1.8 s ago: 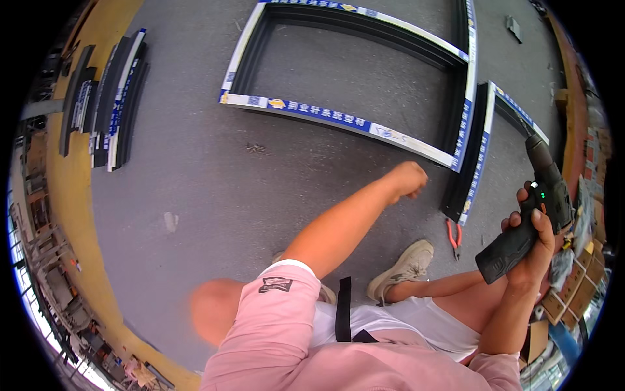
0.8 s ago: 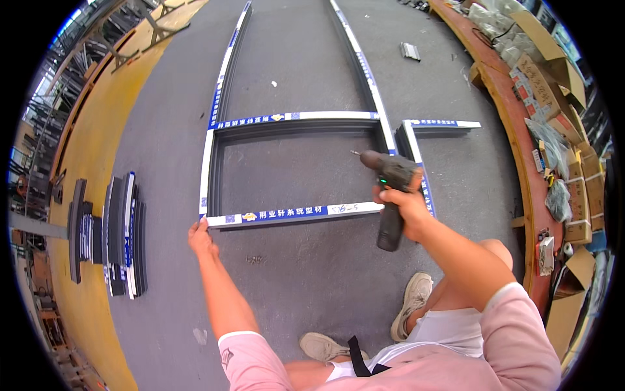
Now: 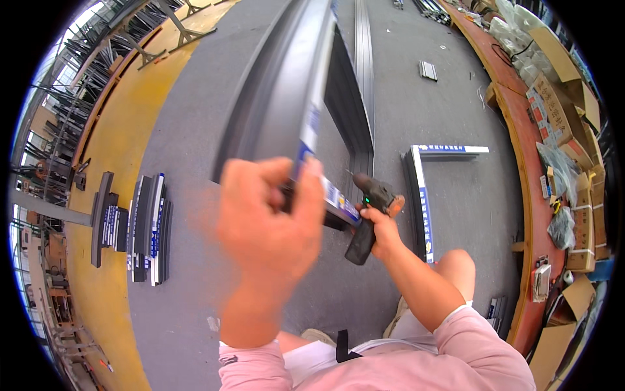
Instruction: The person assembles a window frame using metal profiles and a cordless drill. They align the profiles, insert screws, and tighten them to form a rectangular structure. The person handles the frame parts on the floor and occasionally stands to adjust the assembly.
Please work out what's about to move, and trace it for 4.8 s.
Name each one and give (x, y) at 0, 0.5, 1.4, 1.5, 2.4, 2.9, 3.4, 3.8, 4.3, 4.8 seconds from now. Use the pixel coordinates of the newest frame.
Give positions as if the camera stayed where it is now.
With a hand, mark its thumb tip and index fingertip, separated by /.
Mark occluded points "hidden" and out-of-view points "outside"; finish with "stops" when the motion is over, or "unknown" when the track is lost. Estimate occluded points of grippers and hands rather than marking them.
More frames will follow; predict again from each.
dark cordless drill: (374, 207) (439, 225) (403, 316) (389, 305) (420, 239) (396, 239) (421, 278) (428, 281) (430, 307) (569, 263)
large metal window frame with crossbar: (312, 98) (391, 76) (381, 102) (381, 97) (403, 103) (402, 108) (402, 100) (402, 100) (402, 100) (394, 91)
blue-tipped screw: hidden hidden hidden hidden hidden hidden hidden hidden (351, 257) (439, 204)
left hand: (308, 165)/(287, 178) (425, 203)/(410, 189) (299, 174)/(324, 184) (341, 102)/(343, 134) (343, 126)/(347, 175) (346, 126)/(339, 175) (293, 162)/(317, 166) (321, 241)/(339, 253) (330, 243)/(348, 250) (383, 238)/(353, 171)
right hand: (363, 212)/(363, 203) (423, 229)/(428, 213) (390, 356)/(395, 324) (382, 342)/(380, 312) (415, 273)/(414, 251) (393, 273)/(395, 251) (420, 309)/(414, 273) (419, 312)/(419, 287) (432, 316)/(429, 276) (543, 233)/(539, 230)

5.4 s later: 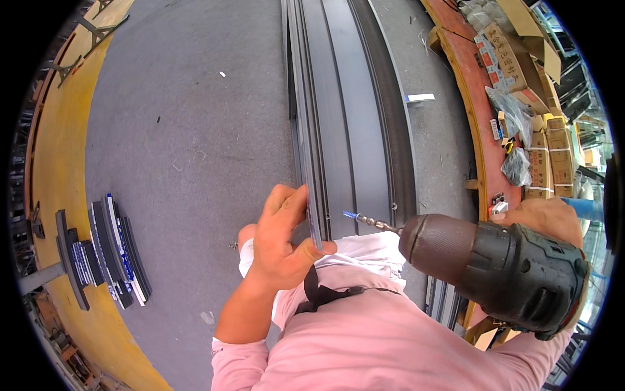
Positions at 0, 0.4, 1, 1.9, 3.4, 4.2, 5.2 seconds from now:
dark cordless drill: (503, 272) (498, 275) (502, 251) (423, 344) (462, 332) (522, 255) (503, 275)
large metal window frame with crossbar: (350, 112) (346, 108) (330, 99) (340, 73) (341, 98) (341, 98) (322, 103)
blue-tipped screw: (353, 216) (341, 222) (332, 222) hidden (326, 217) stops
blue-tipped screw: hidden hidden hidden hidden (351, 255) (415, 214) (391, 210)
left hand: (340, 250)/(313, 189) (340, 251)/(311, 192) (350, 242)/(322, 185) (358, 233)/(336, 178) (345, 268)/(353, 264) (328, 264)/(285, 188) (339, 247)/(311, 189)
right hand: (494, 258)/(499, 224) (519, 265)/(511, 212) (498, 308)/(491, 210) (505, 283)/(479, 141) (476, 324)/(469, 294) (531, 317)/(538, 213) (525, 273)/(524, 211)

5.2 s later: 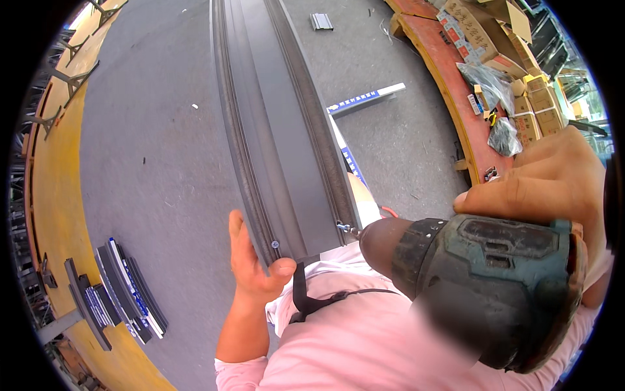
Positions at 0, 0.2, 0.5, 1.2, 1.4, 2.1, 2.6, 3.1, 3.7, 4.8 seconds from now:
dark cordless drill: (483, 279) (479, 284) (476, 259) (519, 235) (506, 159) (391, 262) (401, 255) stops
large metal window frame with crossbar: (278, 127) (299, 130) (309, 140) (311, 109) (280, 99) (271, 76) (173, 90) (162, 287) (151, 349) (187, 352)
left hand: (301, 267)/(278, 212) (307, 262)/(284, 207) (323, 267)/(287, 212) (319, 240)/(297, 204) (300, 237)/(272, 204) (246, 156)/(251, 166) (49, 128)/(51, 152) (148, 384)/outside outside outside
right hand: (499, 282)/(493, 213) (499, 287)/(491, 216) (494, 291)/(479, 214) (563, 237)/(583, 123) (490, 180)/(499, 141) (397, 239)/(399, 233) (409, 190)/(406, 179) (362, 172)/(355, 162) (80, 241)/(86, 245) (375, 170)/(375, 162)

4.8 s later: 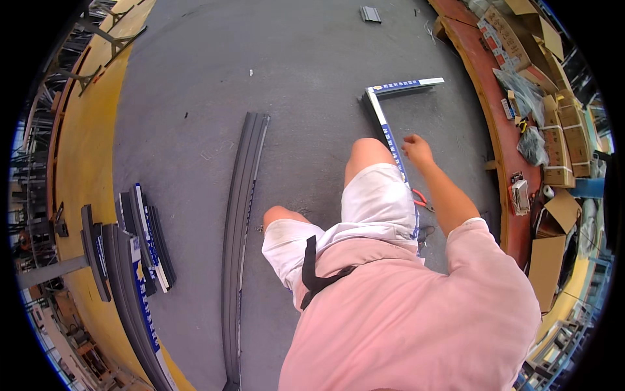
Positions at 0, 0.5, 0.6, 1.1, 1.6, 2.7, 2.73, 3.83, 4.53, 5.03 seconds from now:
large metal window frame with crossbar: (190, 313) (180, 303) (183, 304) (192, 311) (198, 345) (196, 343) (196, 346) (189, 336) (186, 339) (190, 341)
L-shaped metal profile assembly: (379, 117) (379, 122) (376, 122) (402, 90) (369, 17) (199, 127) (198, 130) (185, 71) (195, 152) (246, 190)
left hand: outside outside outside (167, 378)/(158, 390) (170, 359)/(157, 369) (172, 363)/(157, 373) (172, 362)/(157, 372) (165, 351)/(152, 357) stops
right hand: (404, 147)/(404, 141) (391, 172)/(401, 160) (388, 170)/(398, 161) (418, 141)/(422, 136) (353, 66)/(364, 44) (195, 142)/(194, 133) (194, 143)/(194, 134) (222, 165)/(211, 130) (259, 212)/(230, 177) (253, 197)/(237, 173)

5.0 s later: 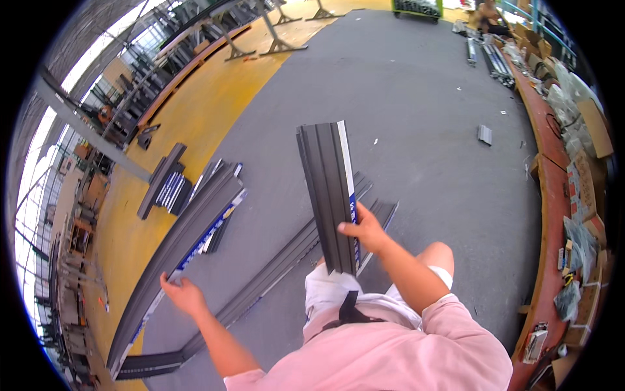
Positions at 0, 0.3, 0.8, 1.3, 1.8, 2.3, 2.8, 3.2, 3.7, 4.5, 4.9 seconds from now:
dark cordless drill: hidden hidden hidden hidden hidden hidden hidden hidden (438, 336) (410, 228) (300, 162)
large metal window frame with crossbar: (205, 288) (194, 297) (203, 274) (214, 255) (222, 260) (213, 275) (227, 279) (234, 266) (279, 281) (216, 255) (222, 229)
L-shaped metal profile assembly: (337, 220) (321, 232) (278, 210) (267, 212) (279, 216) (264, 208) (272, 221) (275, 220) (272, 239) (279, 224) (267, 193)
left hand: (181, 280)/(163, 273) (196, 265)/(177, 257) (179, 194)/(176, 187) (219, 175)/(217, 179) (231, 166)/(223, 179) (227, 161)/(227, 173) (227, 164)/(222, 177) (219, 155)/(223, 163) (208, 158)/(210, 163) (234, 188)/(225, 196) (239, 189)/(233, 194)
right hand: (341, 226)/(340, 204) (321, 235)/(321, 218) (286, 224)/(280, 214) (265, 224)/(261, 216) (273, 221)/(268, 211) (268, 220)/(261, 208) (268, 228)/(263, 212) (281, 235)/(280, 215) (415, 367)/(430, 359) (408, 284)/(408, 277) (331, 254)/(339, 249)

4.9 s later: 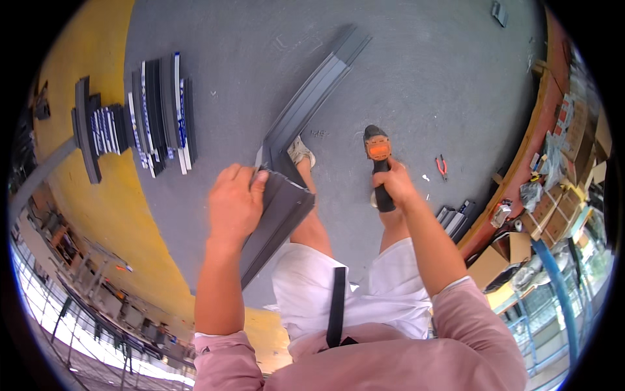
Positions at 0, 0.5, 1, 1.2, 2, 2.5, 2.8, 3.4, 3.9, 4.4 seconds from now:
dark cordless drill: (379, 158) (369, 186) (431, 161) (421, 163) (412, 264) (388, 286) (409, 266) (389, 265) (365, 273) (323, 284)
large metal window frame with crossbar: (269, 225) (265, 223) (273, 236) (272, 239) (218, 276) (218, 276) (218, 276) (254, 245) (251, 238) (250, 241)
L-shaped metal profile assembly: (283, 137) (276, 138) (279, 141) (276, 139) (253, 154) (253, 154) (251, 150) (263, 134) (270, 121) (273, 129)
blue-tipped screw: hidden hidden hidden hidden (297, 248) (279, 250) (324, 188) (308, 187) (288, 190) (268, 204)
left hand: (262, 174)/(252, 177) (261, 174)/(252, 177) (265, 187)/(255, 185) (264, 194)/(250, 183) (276, 238)/(294, 240) (262, 239)/(279, 243) (233, 162)/(243, 179) (282, 162)/(289, 169) (282, 153)/(288, 164) (282, 145)/(289, 159)
right hand: (374, 182)/(374, 166) (367, 213)/(364, 189) (423, 183)/(425, 170) (414, 187)/(415, 176) (415, 300)/(400, 264) (388, 316)/(376, 253) (391, 278)/(389, 248) (376, 295)/(380, 250) (363, 301)/(363, 246) (347, 297)/(333, 253)

